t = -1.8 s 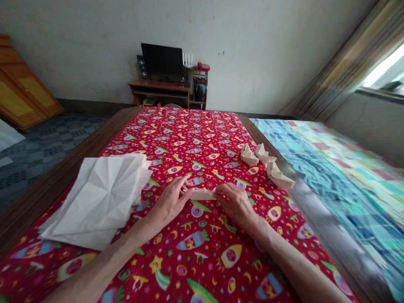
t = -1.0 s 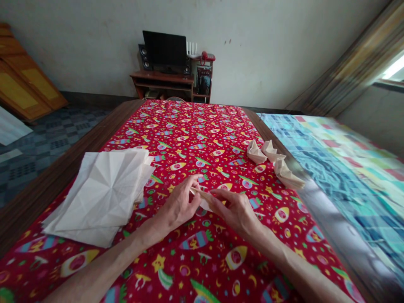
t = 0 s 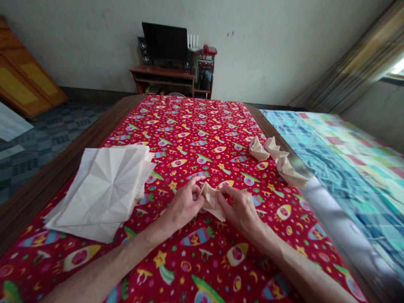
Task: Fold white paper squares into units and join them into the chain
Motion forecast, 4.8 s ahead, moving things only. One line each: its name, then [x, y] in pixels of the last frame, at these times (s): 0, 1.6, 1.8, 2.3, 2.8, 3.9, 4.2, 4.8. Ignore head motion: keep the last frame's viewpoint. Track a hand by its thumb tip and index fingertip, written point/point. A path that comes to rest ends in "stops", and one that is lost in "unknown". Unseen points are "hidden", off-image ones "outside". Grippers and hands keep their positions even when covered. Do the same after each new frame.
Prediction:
folded paper boat unit: [213, 201] [306, 159] [301, 167] [297, 169] [294, 170] [286, 168] [286, 167] [292, 172]
left hand: [205, 195]/[208, 179] [211, 196]/[216, 193] [210, 197]/[215, 194] [210, 197]/[215, 195] stops
right hand: [219, 194]/[220, 203] [310, 157]/[307, 157] [307, 163]/[303, 164] [303, 162]/[298, 163] [294, 167]/[293, 164] [286, 168]/[286, 174] [287, 167]/[286, 171] [299, 161]/[298, 166]

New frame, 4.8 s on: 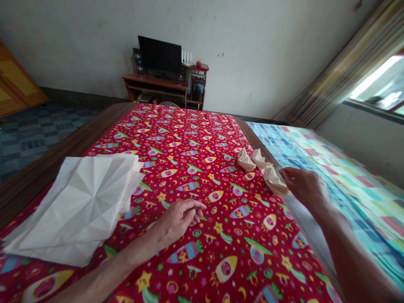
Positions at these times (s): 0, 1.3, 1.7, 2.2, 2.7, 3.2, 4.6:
left hand: [198, 209]/[206, 209] [104, 229]/[109, 210] [104, 235]/[109, 213] [101, 238]/[109, 214] [89, 227]/[96, 226] [100, 230]/[100, 225] [104, 230]/[108, 214]
right hand: [281, 173]/[281, 177] [231, 212]/[237, 219] stops

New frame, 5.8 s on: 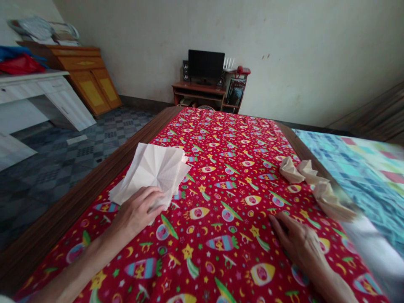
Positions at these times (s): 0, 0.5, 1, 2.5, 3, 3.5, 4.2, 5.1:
creased white paper square: [156, 177] [156, 177] [158, 181] [159, 178] [159, 175] [195, 192] [220, 205] [234, 202]
creased white paper square: hidden hidden hidden hidden hidden hidden [181, 223] [158, 180]
left hand: [164, 205]/[165, 198] [163, 186]/[157, 160] [162, 171]/[157, 169] [164, 161]/[162, 155] [161, 155]/[158, 155] [194, 165]/[189, 163] [202, 175]/[198, 165] [154, 168]/[152, 152]
right hand: [271, 220]/[277, 229] [271, 221]/[276, 228] [271, 221]/[274, 226] [271, 221]/[273, 226] [271, 221]/[275, 227] [263, 216]/[260, 219] [237, 198]/[236, 208] [251, 200]/[256, 215]

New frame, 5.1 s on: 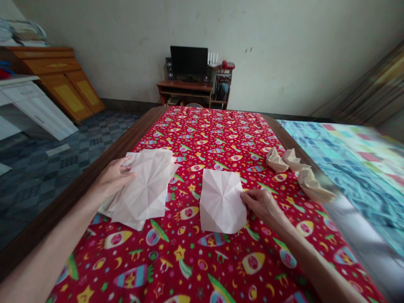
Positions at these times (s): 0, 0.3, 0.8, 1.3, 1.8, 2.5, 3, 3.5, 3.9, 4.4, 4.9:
creased white paper square: [222, 198] [226, 198] [223, 202] [222, 208] [221, 206] [221, 198] [219, 196] [219, 195] [220, 195] [220, 192] [220, 191]
left hand: [139, 172]/[136, 157] [173, 189]/[185, 170] [211, 206]/[224, 199] [207, 215]/[217, 206] [202, 212]/[211, 215] [204, 202]/[201, 210] [203, 199]/[197, 206] [202, 196]/[203, 178] [214, 200]/[219, 192] [221, 214]/[231, 202] [223, 218]/[231, 206]
right hand: [240, 193]/[245, 208] [243, 191]/[249, 204] [241, 193]/[248, 207] [250, 218]/[238, 205] [241, 218]/[232, 216] [239, 201]/[247, 214] [236, 195]/[243, 206] [237, 194]/[242, 205] [236, 194]/[241, 205] [236, 193]/[242, 205] [238, 207]/[234, 195]

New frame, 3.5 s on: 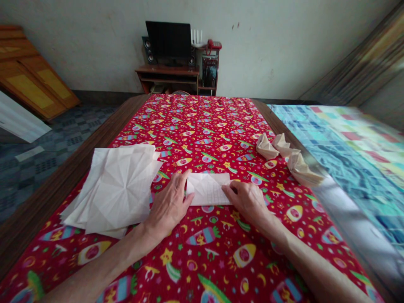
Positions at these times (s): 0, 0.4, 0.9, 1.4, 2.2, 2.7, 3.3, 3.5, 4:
creased white paper square: [208, 189] [210, 189] [209, 186] [209, 186] [208, 187] [211, 188] [209, 184] [210, 184] [216, 186]
left hand: [191, 192]/[189, 173] [202, 196]/[208, 186] [211, 210]/[220, 195] [212, 214]/[221, 200] [204, 218]/[205, 197] [200, 195]/[200, 175] [211, 205]/[217, 201] [207, 206]/[216, 202] [212, 201]/[215, 199]
right hand: [227, 186]/[233, 196] [226, 186]/[232, 197] [226, 186]/[232, 197] [227, 201]/[224, 188] [213, 219]/[211, 197] [227, 191]/[225, 176] [221, 211]/[215, 194] [224, 205]/[217, 199] [229, 208]/[222, 203]

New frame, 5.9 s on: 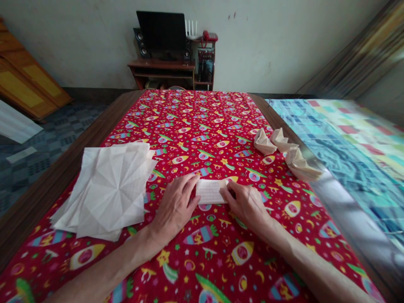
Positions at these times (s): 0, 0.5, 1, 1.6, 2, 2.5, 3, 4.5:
creased white paper square: [211, 192] [213, 190] [213, 191] [212, 190] [213, 191] [212, 189] [212, 191] [202, 186]
left hand: [198, 193]/[201, 177] [205, 207]/[212, 193] [206, 209]/[213, 194] [201, 214]/[209, 198] [206, 218]/[211, 199] [207, 218]/[219, 203] [195, 187]/[196, 184] [201, 206]/[199, 206]
right hand: [225, 189]/[230, 197] [224, 189]/[230, 198] [226, 188]/[229, 189] [224, 228]/[218, 201] [224, 224]/[225, 202] [220, 222]/[215, 200] [226, 213]/[216, 201] [224, 206]/[212, 199]

